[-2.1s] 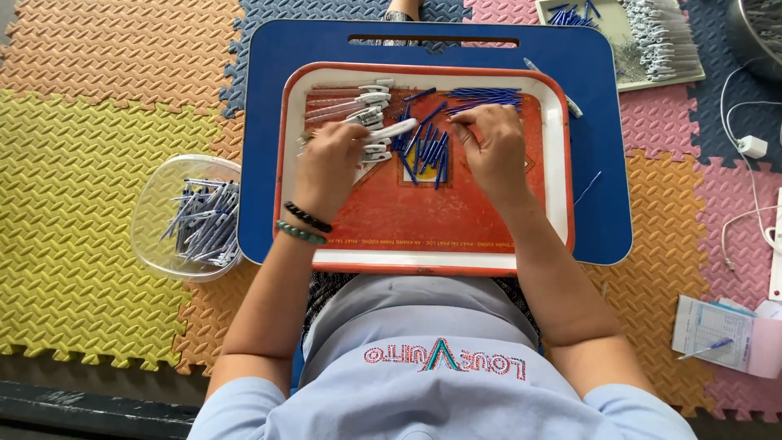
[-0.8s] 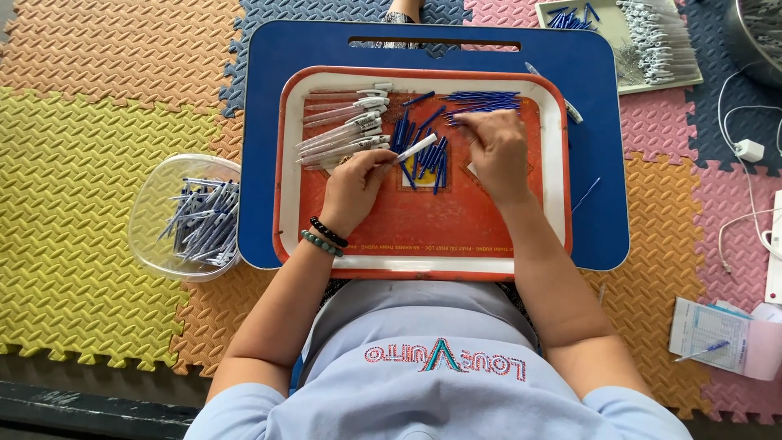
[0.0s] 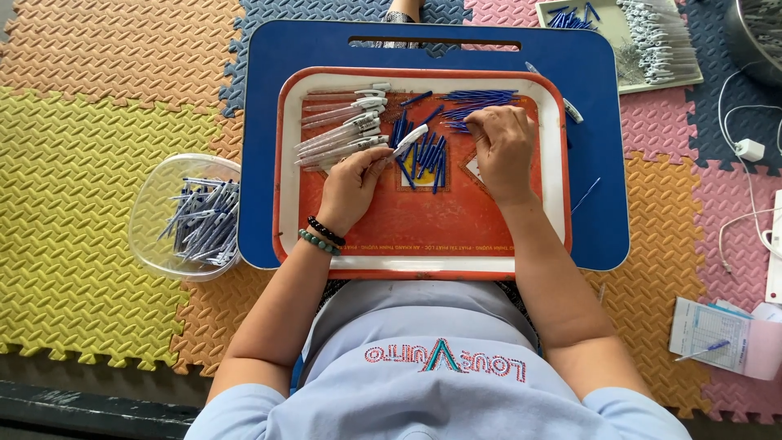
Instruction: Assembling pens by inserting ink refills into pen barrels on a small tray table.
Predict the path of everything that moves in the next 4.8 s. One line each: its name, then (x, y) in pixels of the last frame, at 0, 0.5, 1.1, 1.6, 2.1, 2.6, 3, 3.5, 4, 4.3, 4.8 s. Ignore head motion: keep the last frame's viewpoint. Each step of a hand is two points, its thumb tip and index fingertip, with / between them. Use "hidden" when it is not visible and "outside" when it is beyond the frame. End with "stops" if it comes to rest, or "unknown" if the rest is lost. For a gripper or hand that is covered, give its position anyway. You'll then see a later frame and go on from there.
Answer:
clear pen barrel with white clip: (402, 147) (404, 151) (404, 151) (389, 132) (406, 155) stops
thin blue ink refill: (464, 123) (451, 132) (444, 133) hidden hidden hidden hidden hidden hidden hidden hidden
left hand: (383, 161)/(394, 150) (385, 163)/(395, 155) (383, 163)/(396, 153) (372, 152)/(380, 137) (385, 169)/(399, 158) stops
right hand: (465, 122)/(463, 123) (455, 130)/(456, 129) (448, 129)/(449, 97) (402, 177)/(409, 169) (463, 123)/(468, 106) (460, 127)/(460, 121) (455, 133)/(449, 132) (452, 138)/(449, 140) (453, 134)/(448, 134) (452, 132)/(450, 147) (445, 143)/(443, 142)

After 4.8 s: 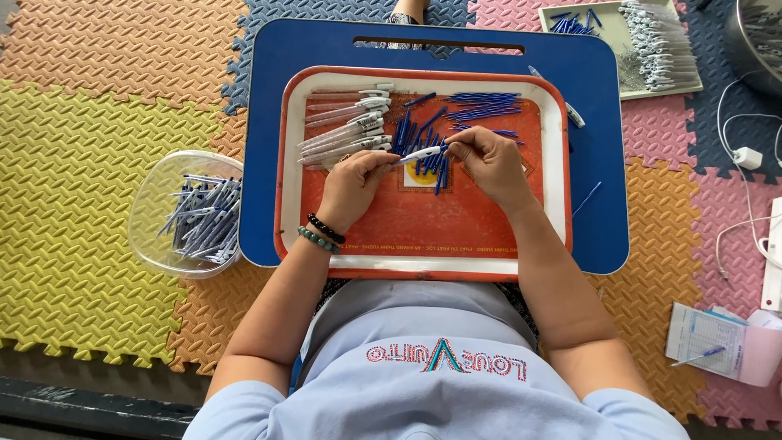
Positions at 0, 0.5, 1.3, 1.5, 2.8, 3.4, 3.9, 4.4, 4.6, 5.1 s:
clear pen barrel with white clip: (411, 156) (412, 159) (190, 175) hidden hidden hidden hidden hidden hidden hidden
clear pen barrel with white clip: hidden hidden hidden hidden (341, 121) (397, 138) (421, 156) (394, 155) (391, 154) (402, 155)
short blue pen plunger: (422, 99) (422, 99) (422, 99) (414, 99) (413, 60) hidden hidden hidden hidden hidden
left hand: (390, 165)/(399, 159) (392, 166)/(402, 161) (180, 196)/(181, 184) (187, 186)/(179, 171) (325, 141)/(330, 128) (387, 165)/(393, 148) (407, 175)/(417, 162) (391, 162)/(394, 150) (389, 160)/(390, 150) (396, 168)/(400, 158)
right hand: (448, 144)/(446, 143) (440, 145)/(440, 155) (439, 111)/(436, 108) (431, 91)/(422, 85) (422, 48)/(417, 44) (425, 81)/(426, 63) (444, 120)/(449, 106) (433, 182)/(427, 168) (474, 149)/(472, 141) (478, 134)/(474, 135)

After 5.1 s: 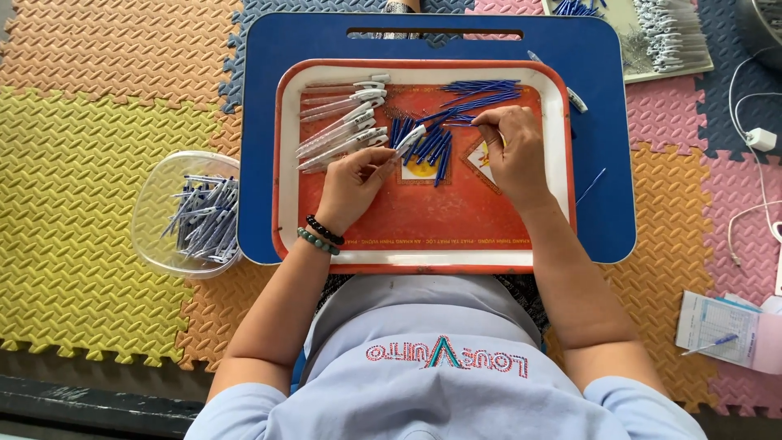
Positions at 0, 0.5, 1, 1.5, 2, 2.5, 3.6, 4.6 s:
clear pen barrel with white clip: (400, 149) (407, 154) (396, 140) (393, 142) (401, 149) (401, 151) (406, 156) (199, 138)
thin blue ink refill: (464, 125) (449, 133) hidden hidden hidden hidden hidden hidden
left hand: (394, 162)/(398, 151) (392, 166)/(401, 155) (386, 163)/(390, 144) (385, 155)/(389, 143) (388, 162)/(394, 150) (387, 162)/(392, 153) (394, 168)/(397, 159) (198, 159)/(195, 149)
right hand: (477, 124)/(473, 126) (461, 119)/(463, 121) (440, 102)/(438, 99) (445, 106)/(442, 110) (445, 118)/(442, 123) (450, 122)/(448, 119) (434, 134)/(434, 147) (359, 197)/(364, 191)

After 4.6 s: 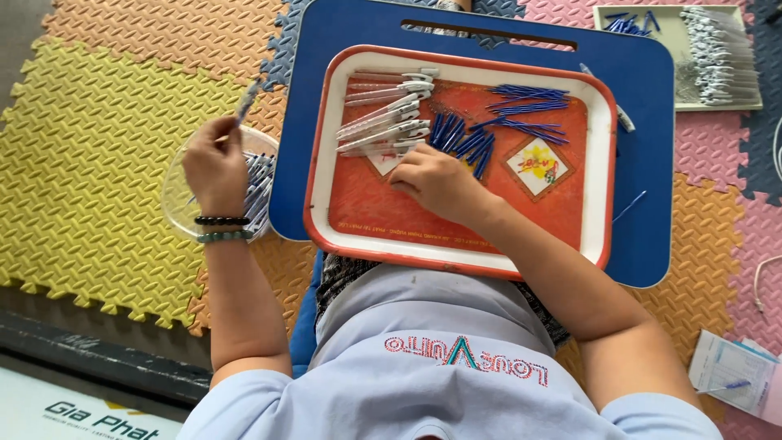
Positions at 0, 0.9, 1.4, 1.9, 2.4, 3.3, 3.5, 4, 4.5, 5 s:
clear pen barrel with white clip: hidden (374, 128) (439, 147) (445, 157) (434, 147) (432, 151) (434, 154) (441, 161) (432, 148) (439, 157)
thin blue ink refill: hidden hidden hidden hidden hidden (508, 127) (483, 135) hidden hidden hidden
left hand: (238, 131)/(237, 121) (373, 149)/(373, 138) (430, 162)/(437, 139) (434, 169)/(441, 151) (432, 160)/(431, 138) (429, 160)/(428, 144) (429, 166)/(429, 148) (430, 173)/(437, 157) (426, 160)/(428, 142) (432, 172)/(435, 155)
right hand: (391, 187)/(397, 182) (344, 237)/(348, 220) (465, 129)/(471, 125) (476, 133)/(482, 131) (508, 132)/(504, 127) (505, 129)/(505, 128) (488, 134)/(487, 132) (474, 143)/(471, 142) (478, 126)/(480, 121) (488, 130)/(502, 102)

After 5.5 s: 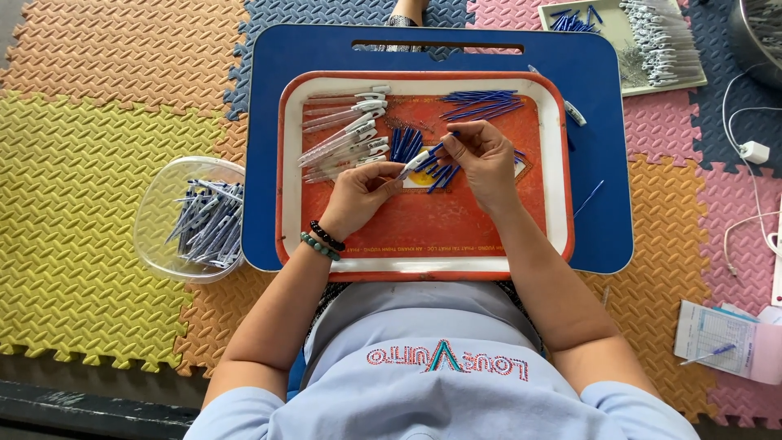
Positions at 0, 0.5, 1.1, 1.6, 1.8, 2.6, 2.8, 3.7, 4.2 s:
clear pen barrel with white clip: (407, 169) (410, 168) (409, 169) (358, 139) (241, 140) hidden hidden hidden hidden
clear pen barrel with white clip: hidden hidden hidden hidden hidden (358, 177) (357, 177) (412, 173) (410, 172)
left hand: (404, 183)/(405, 167) (400, 182)/(402, 168) (401, 184)/(402, 169) (355, 154)/(353, 135) (238, 155)/(236, 140) (358, 177)/(359, 169) (354, 179)/(354, 167) (402, 184)/(414, 170) (399, 182)/(413, 168)
right hand: (448, 137)/(453, 127) (443, 141)/(443, 138) (434, 149)/(433, 147) (440, 133)/(438, 130) (434, 129)/(434, 126) (446, 142)/(438, 128) (444, 144)/(444, 131) (438, 146)/(443, 142) (428, 154)/(426, 153)

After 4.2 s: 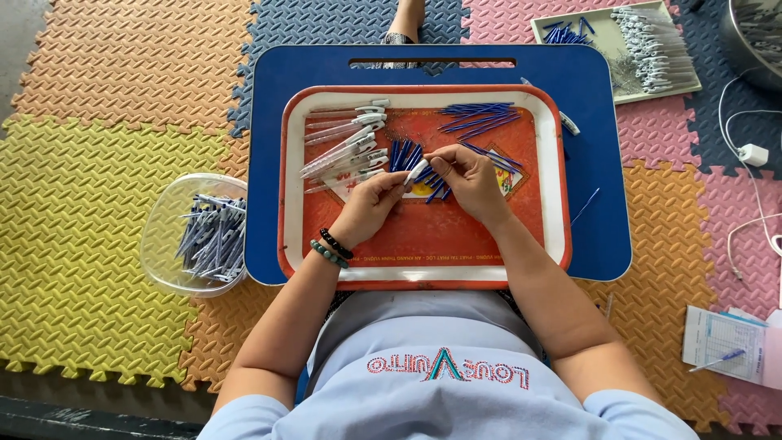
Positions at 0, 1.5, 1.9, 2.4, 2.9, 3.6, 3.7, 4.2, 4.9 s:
clear pen barrel with white clip: (409, 178) (409, 179) (425, 190) (440, 174) (436, 167) (393, 146) (379, 146) (335, 165) (347, 160)
short blue pen plunger: hidden hidden hidden hidden (476, 160) (497, 117) (486, 129) (459, 184) (459, 184)
blue lap table: (436, 161) (436, 161) (436, 161) (436, 161) (436, 161) (436, 161) (436, 161) (423, 198) (413, 162)
left hand: (399, 188)/(412, 174) (399, 189)/(407, 176) (415, 198)/(423, 185) (429, 182)/(438, 170) (428, 178)/(437, 159) (393, 155)/(397, 130) (378, 155)/(382, 128) (334, 174)/(342, 157) (342, 165)/(354, 155)
right hand: (426, 160)/(424, 159) (446, 146)/(449, 147) (456, 151)/(457, 150) (473, 140)/(471, 130) (475, 161)/(477, 158) (506, 128)/(500, 104) (498, 140)/(490, 113) (532, 51)/(538, 30) (652, 265)/(658, 264)

